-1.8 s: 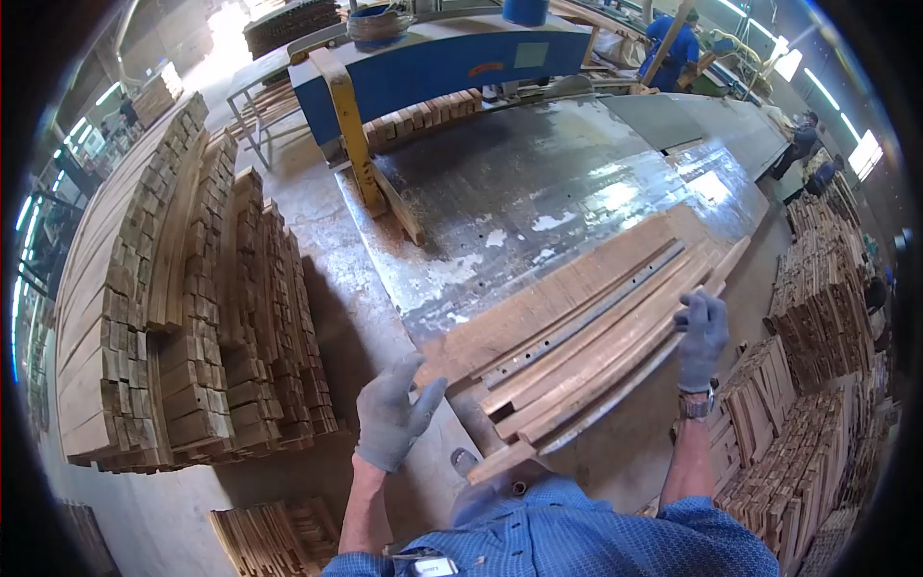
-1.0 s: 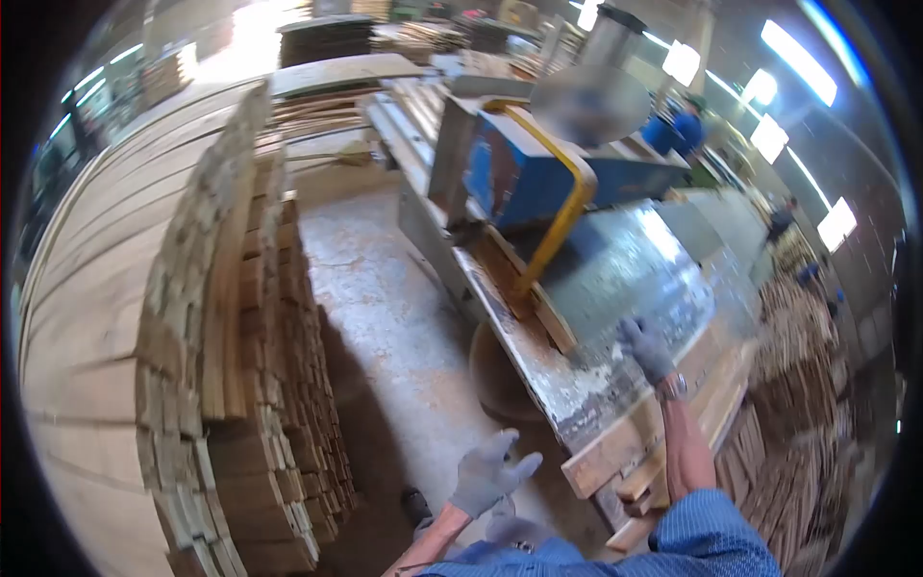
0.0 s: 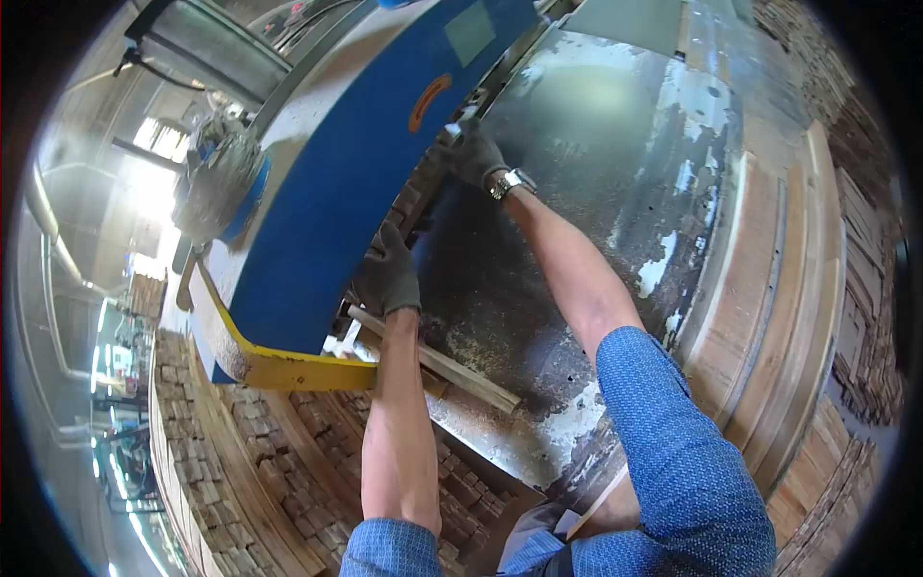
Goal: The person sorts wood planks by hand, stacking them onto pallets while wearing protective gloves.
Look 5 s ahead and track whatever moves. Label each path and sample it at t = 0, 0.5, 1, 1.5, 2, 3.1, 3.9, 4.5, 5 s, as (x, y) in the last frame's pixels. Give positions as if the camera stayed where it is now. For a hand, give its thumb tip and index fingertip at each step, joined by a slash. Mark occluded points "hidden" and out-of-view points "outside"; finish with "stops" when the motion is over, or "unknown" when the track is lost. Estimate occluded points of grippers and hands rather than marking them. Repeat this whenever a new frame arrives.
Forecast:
bundle of wooden planks: (415, 195) (403, 211) (404, 204) (409, 198) (417, 217) (448, 274) (486, 287) (568, 327) (586, 340)
left hand: (393, 218)/(360, 240) (361, 246)/(353, 265) (358, 242)/(341, 263) (369, 241)/(362, 265) (407, 267)/(396, 289) (475, 394)/(463, 334) (525, 408)/(537, 377) (591, 476)/(611, 438) (651, 499)/(647, 430)
right hand: (431, 153)/(463, 123) (413, 158)/(442, 129) (423, 154)/(436, 129) (424, 154)/(442, 139) (458, 176)/(478, 142) (480, 181)/(523, 162) (520, 198)/(559, 169) (608, 246)/(644, 216) (631, 235)/(642, 201)

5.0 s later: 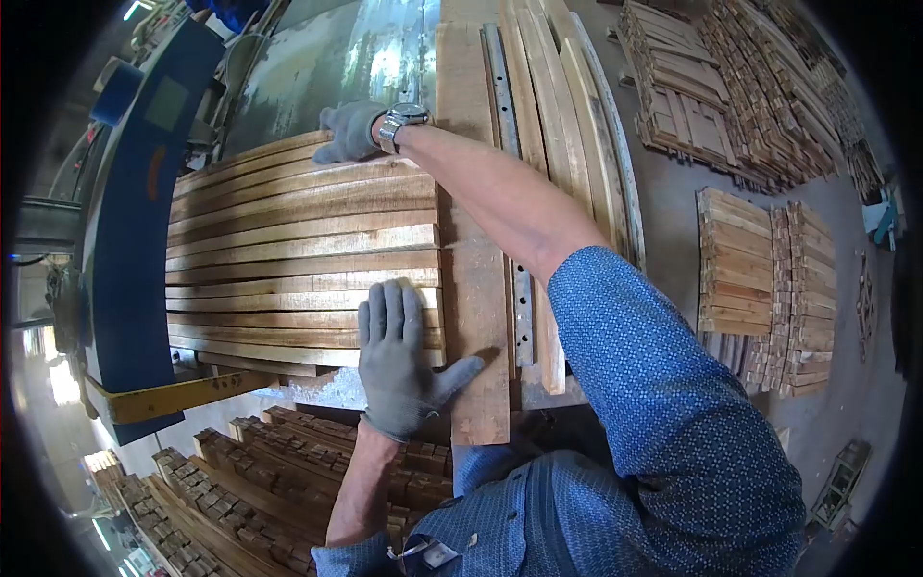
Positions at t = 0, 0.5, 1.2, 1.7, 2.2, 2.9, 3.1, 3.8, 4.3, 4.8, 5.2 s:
bundle of wooden planks: (281, 252) (265, 254) (276, 263) (278, 245) (303, 232) hidden hidden hidden hidden hidden (273, 281)
long wooden plank: hidden hidden hidden hidden (682, 525) (682, 525) (682, 525) (674, 522) (677, 526) (737, 527) (814, 381)
left hand: (478, 356)/(406, 292) (419, 315)/(356, 261) (264, 150)/(246, 168) (265, 148)/(249, 166) (261, 144)/(243, 167) (644, 248)/(621, 235) (710, 318)/(696, 304) (681, 384)/(674, 376) (674, 398)/(666, 393) (701, 440)/(689, 437) (837, 435)/(824, 430)
right hand: (319, 157)/(329, 126) (313, 150)/(322, 131) (285, 166)/(309, 141) (285, 165)/(308, 144) (378, 83)/(409, 67) (718, 429)/(712, 434) (684, 488)/(675, 498) (622, 522)/(617, 536) (623, 532)/(619, 542) (664, 562)/(655, 571) (703, 539)/(708, 547)

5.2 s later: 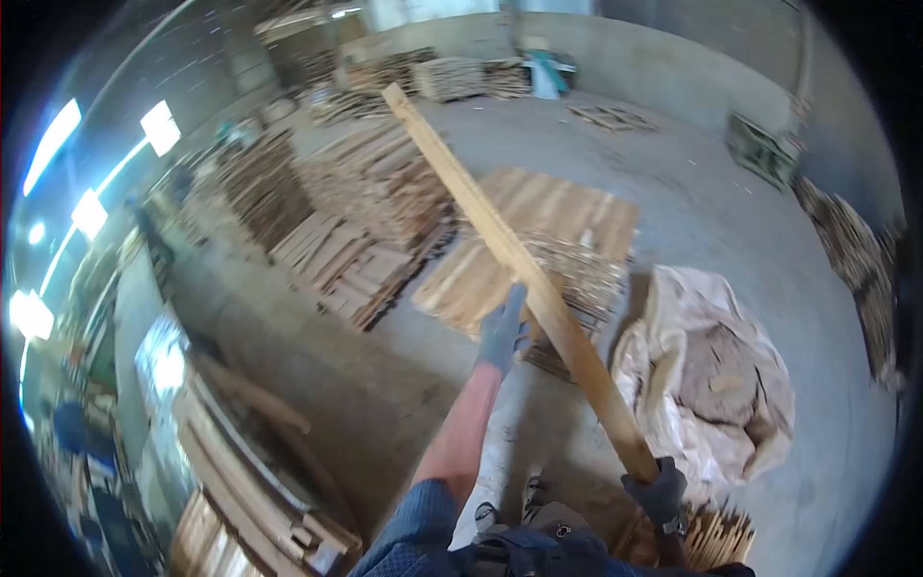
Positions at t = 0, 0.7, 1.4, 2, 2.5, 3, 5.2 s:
bundle of wooden planks: (205, 545) (205, 545) (205, 545) outside (205, 575) (207, 572) outside
long wooden plank: (531, 281) (278, 420) (271, 437) (235, 441) (216, 452) (213, 459) (186, 453)
left hand: (520, 291)/(528, 305) (449, 426)/(447, 422) (267, 557)/(276, 560) (175, 538)/(175, 551) (174, 537)/(178, 550) (176, 538)/(178, 549) (172, 546)/(177, 558)
right hand: (628, 479)/(653, 467) (498, 443)/(497, 410) (349, 393)/(342, 373) (253, 344)/(245, 333) (207, 383)/(201, 370) (199, 393)/(191, 380) (173, 395)/(167, 383)

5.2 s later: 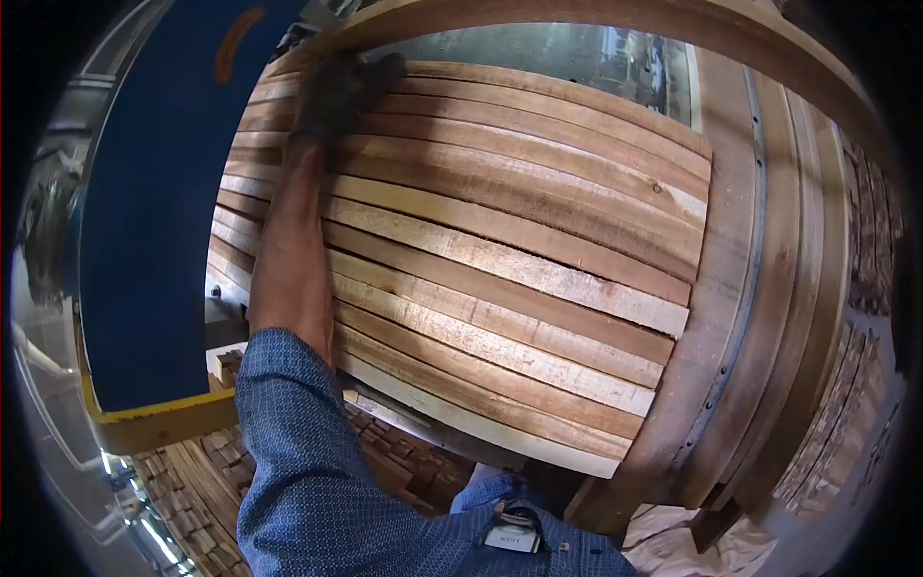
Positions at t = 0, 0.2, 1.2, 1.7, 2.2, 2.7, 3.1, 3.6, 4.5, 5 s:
bundle of wooden planks: (425, 245) (423, 243) (447, 232) (433, 224) (422, 221) (439, 231) (431, 224) (424, 219) (428, 226) (416, 208)
long wooden plank: (591, 9) (589, 14) (591, 64) (674, 114) (611, 88) (498, 78) (444, 82) (451, 87) (459, 67) (436, 71)
left hand: (405, 61)/(374, 80) (399, 62)/(372, 74) (384, 64)/(352, 82) (387, 53)/(363, 55) (385, 60)/(365, 61) (387, 54)/(368, 65) (383, 47)/(371, 64) (378, 60)/(367, 62) (464, 32)/(420, 63) (641, 211)/(623, 115)

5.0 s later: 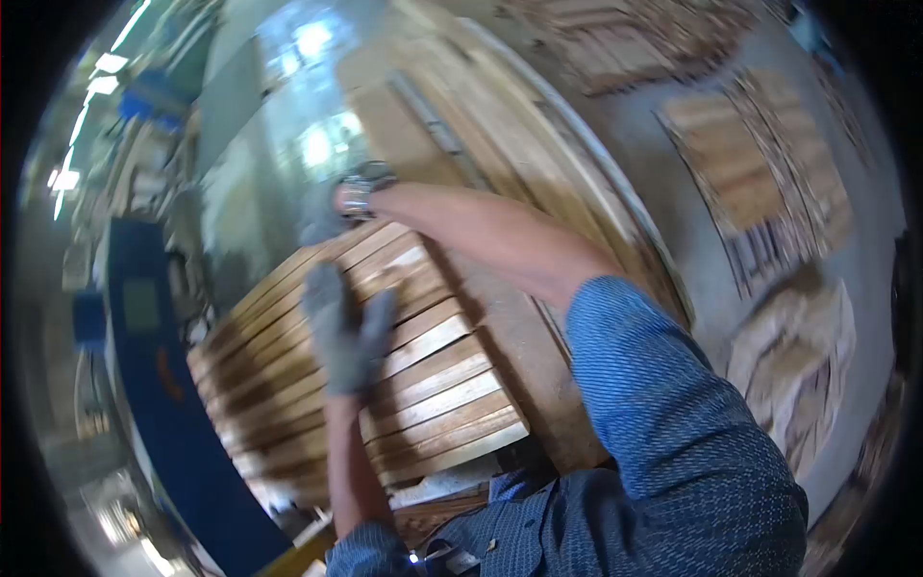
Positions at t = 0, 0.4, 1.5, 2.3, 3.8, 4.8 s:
bundle of wooden planks: (339, 368) (311, 398) (258, 263) stops
long wooden plank: (277, 274) (237, 313) (234, 195) stops
left hand: (385, 297)/(333, 266) (393, 296)/(317, 268) (257, 512)/(254, 511) (236, 500)/(234, 499) (461, 485)/(453, 486) (457, 535)/(479, 520)
right hand: (322, 243)/(329, 228) (295, 254)/(309, 239) (210, 331)/(209, 317) (391, 389)/(406, 373) (617, 488)/(629, 474) (784, 210)/(778, 213)

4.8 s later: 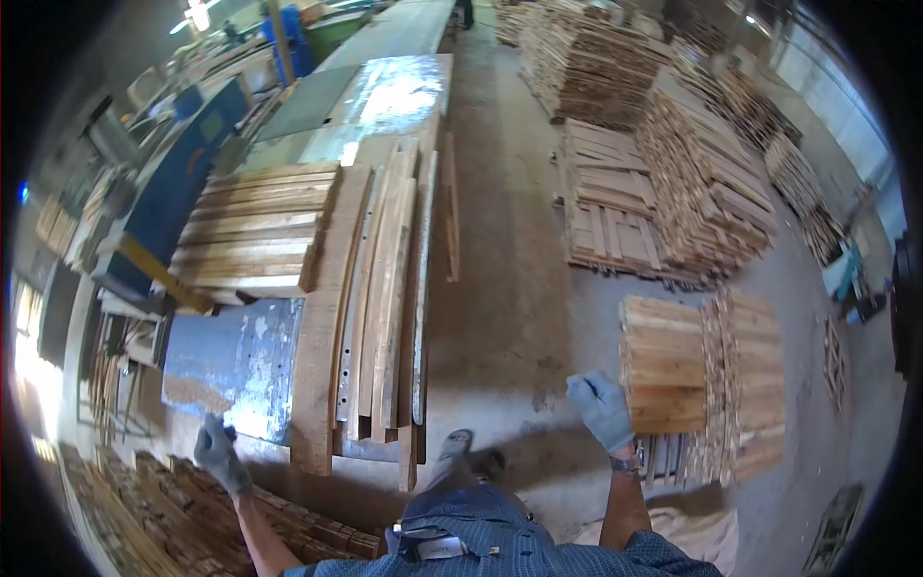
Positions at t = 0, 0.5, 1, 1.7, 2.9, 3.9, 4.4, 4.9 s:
bundle of wooden planks: (248, 231) (248, 231) (248, 231) (295, 146) (359, 94) (392, 102) (397, 90) (392, 90)
long wooden plank: (267, 170) (267, 170) (267, 170) (315, 94) (376, 60) (439, 90) stops
left hand: (208, 415)/(225, 425) (298, 266)/(304, 286) (291, 188)/(296, 215) (303, 148)/(305, 165) (376, 88)/(367, 98) (348, 103)/(337, 117) (370, 91)/(347, 86) (437, 97)/(407, 83)
right hand: (577, 383)/(576, 387) (583, 323)/(591, 332) (528, 142)/(530, 146) (337, 99)/(346, 101) (399, 64)/(397, 65) (438, 102)/(446, 107) (449, 83)/(451, 92) (433, 47)/(424, 56)

